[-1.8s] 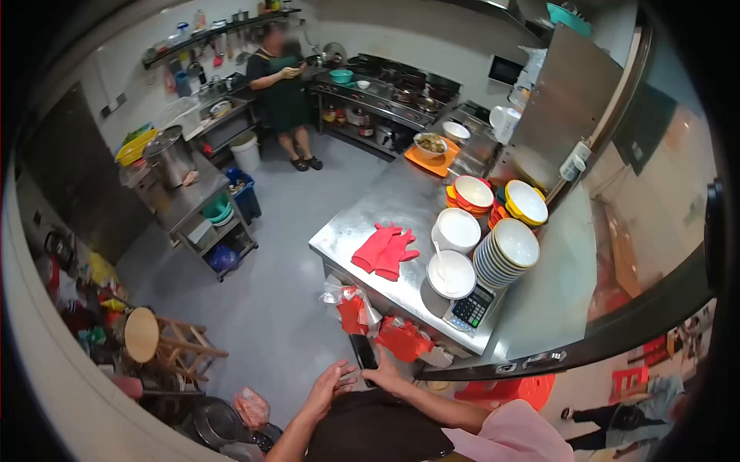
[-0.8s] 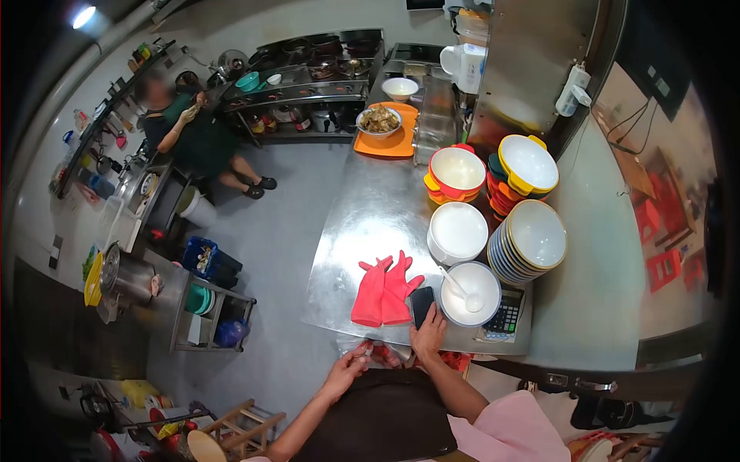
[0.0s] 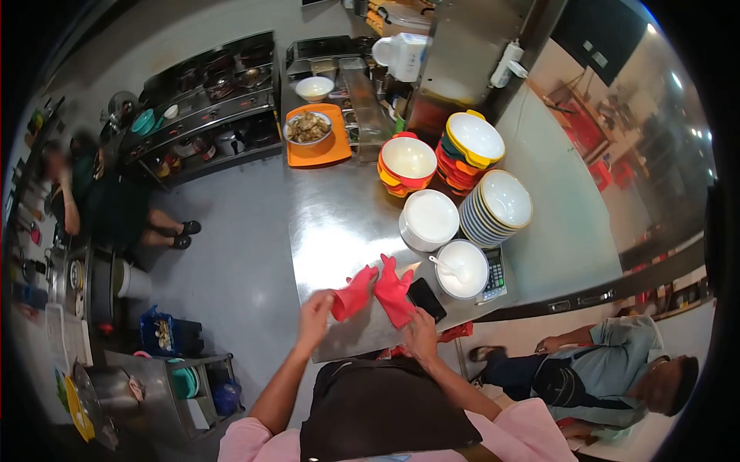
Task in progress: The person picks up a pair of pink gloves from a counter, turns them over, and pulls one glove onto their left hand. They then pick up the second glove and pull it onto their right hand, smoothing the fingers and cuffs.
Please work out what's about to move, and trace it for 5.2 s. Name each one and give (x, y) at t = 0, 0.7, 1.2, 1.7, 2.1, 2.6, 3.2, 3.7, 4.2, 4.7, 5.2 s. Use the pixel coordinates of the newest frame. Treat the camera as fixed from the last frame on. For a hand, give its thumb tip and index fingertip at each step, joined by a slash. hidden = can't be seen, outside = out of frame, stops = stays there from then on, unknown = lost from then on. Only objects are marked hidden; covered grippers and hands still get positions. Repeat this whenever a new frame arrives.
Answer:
pink rubber glove: (353, 295) (293, 256) (341, 250) (381, 283) (382, 285) (380, 284) (366, 260) (386, 261) (393, 237) (380, 241) (377, 248)
pink rubber glove: (393, 293) (371, 297) stops
left hand: (330, 297)/(335, 296) (276, 247)/(284, 241) (333, 254)/(337, 239) (386, 280)/(376, 256) (381, 284)/(376, 270) (376, 282)/(370, 278) (392, 283)/(385, 282) (415, 274)/(411, 271) (434, 268)/(427, 264) (432, 270)/(427, 267) (427, 275)/(425, 268)
right hand: (409, 328)/(410, 313) (382, 293)/(378, 295) (372, 267)/(366, 265) (396, 268)/(390, 263) (393, 281)/(386, 268) (387, 272)/(382, 260) (385, 275)/(369, 261) (399, 265)/(381, 262) (421, 250)/(402, 248) (418, 252)/(395, 248) (366, 220)/(339, 235)

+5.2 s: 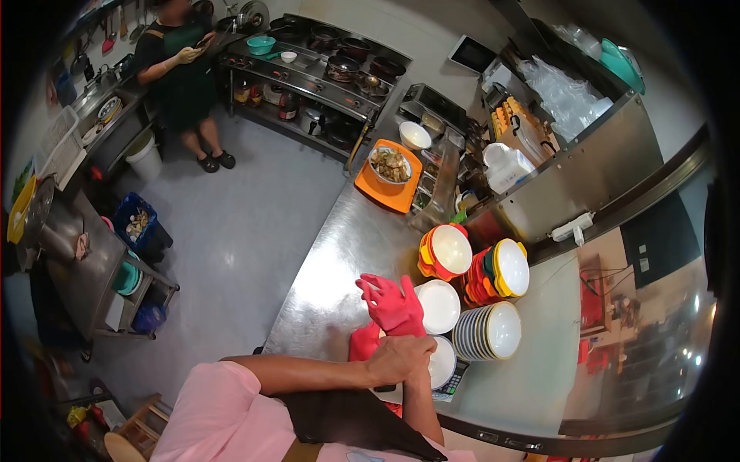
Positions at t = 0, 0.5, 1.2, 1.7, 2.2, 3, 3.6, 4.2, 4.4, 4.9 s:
pink rubber glove: (393, 306) (390, 314) (363, 310) (360, 322) (363, 328) (368, 340) (348, 339) (375, 349) (380, 358) (315, 419)
left hand: (426, 354)/(428, 348) (414, 352)/(416, 348) (399, 335)/(398, 329) (357, 313)/(357, 305) (297, 276)/(298, 267) (363, 313)/(374, 285) (348, 364)/(370, 335) (389, 365)/(395, 344) (395, 373)/(397, 355) (335, 422)/(344, 402)
right hand: (404, 281)/(374, 276) (399, 299)/(378, 298) (374, 307)/(362, 300) (359, 327)/(357, 321) (383, 335)/(384, 335) (368, 343)/(362, 329) (344, 350)/(335, 326) (390, 364)/(397, 348) (393, 372)/(398, 365) (333, 414)/(334, 422)

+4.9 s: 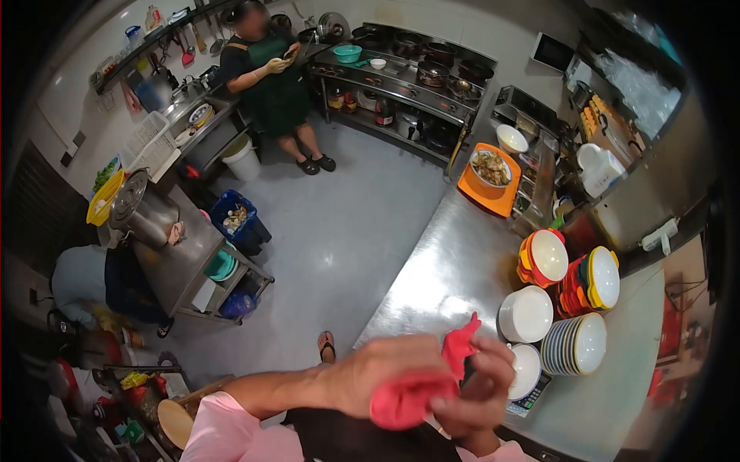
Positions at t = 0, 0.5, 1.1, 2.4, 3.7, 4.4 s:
pink rubber glove: (410, 398) (214, 297) (140, 264) (293, 257) (424, 280) (425, 272)
pink rubber glove: (460, 345) (460, 345) (460, 345) (460, 345) (478, 342) (474, 333)
left hand: (430, 403)/(445, 381) (138, 332)/(138, 324) (79, 284)/(80, 271) (305, 246)/(299, 255) (417, 248)/(430, 257) (403, 276)/(406, 284)
right hand: (428, 397)/(430, 402) (237, 364)/(246, 335) (214, 282)/(213, 265) (474, 373)/(475, 368) (485, 357)/(488, 350) (492, 329)/(493, 326)

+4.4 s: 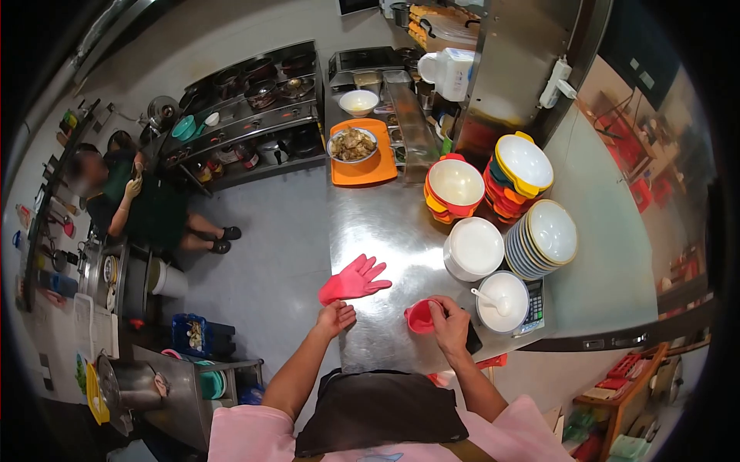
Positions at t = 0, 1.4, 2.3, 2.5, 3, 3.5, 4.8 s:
pink rubber glove: (421, 316) (382, 324) (372, 337) (367, 339) (362, 356) (348, 342) (355, 359)
left hand: (338, 299)/(347, 302) (367, 316)/(375, 319) (355, 318)/(363, 322) (355, 318)/(362, 324) (372, 321)/(374, 327) (351, 316)/(357, 318) (376, 286)/(385, 271)
right hand: (433, 304)/(433, 300) (396, 320)/(385, 318) (387, 329)/(375, 322) (381, 331)/(371, 327) (379, 358)/(370, 355) (358, 348)/(349, 354) (359, 350)/(356, 341)

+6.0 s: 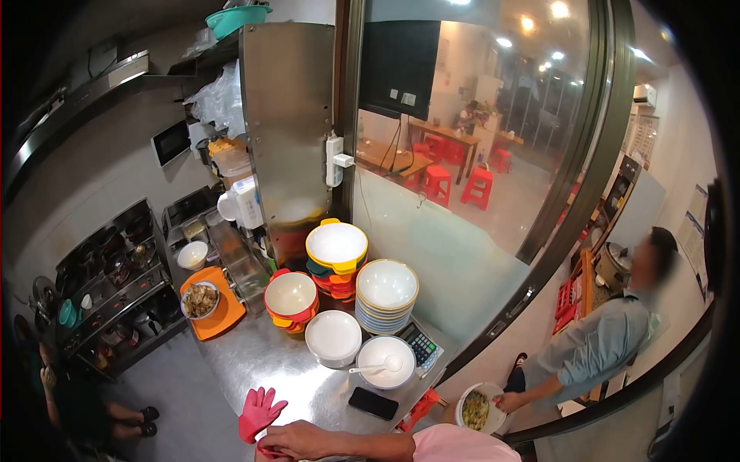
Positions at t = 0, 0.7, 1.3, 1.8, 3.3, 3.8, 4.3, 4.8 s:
pink rubber glove: (273, 450) (276, 440) outside hidden outside outside outside outside
left hand: (250, 398)/(261, 390) (303, 451)/(291, 433) outside unknown
right hand: (274, 451)/(263, 444) (294, 435)/(277, 416) (308, 403)/(301, 390) (275, 401)/(268, 392) outside outside outside outside

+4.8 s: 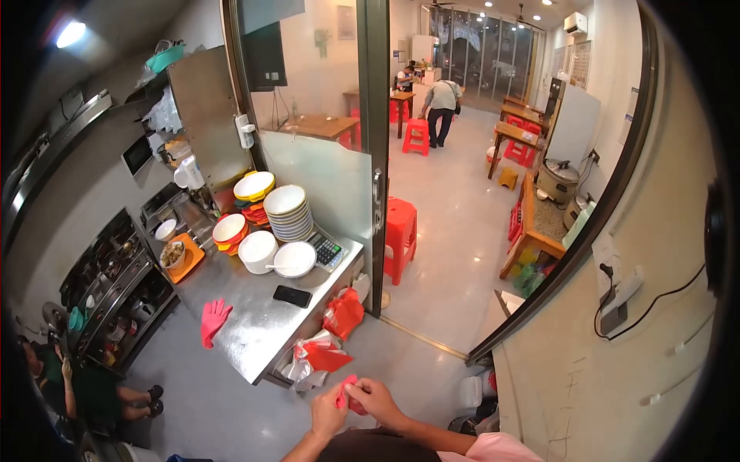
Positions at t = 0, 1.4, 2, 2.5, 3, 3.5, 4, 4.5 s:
pink rubber glove: (350, 395) (390, 413) (401, 397) (386, 394) (404, 394) (396, 397) (373, 410) (390, 387)
left hand: (349, 390)/(350, 381) (384, 403)/(384, 404) (388, 395)/(388, 396) (395, 403)/(391, 403) (407, 408)/(408, 406) (402, 404)/(405, 405) (400, 405)/(398, 405) (428, 405)/(426, 400)
right hand: (347, 387)/(350, 393) (400, 405)/(401, 403) (399, 411)/(392, 396) (393, 409)/(379, 400) (410, 395)/(396, 388) (403, 399)/(390, 395) (387, 404)/(380, 402) (385, 369)/(370, 365)

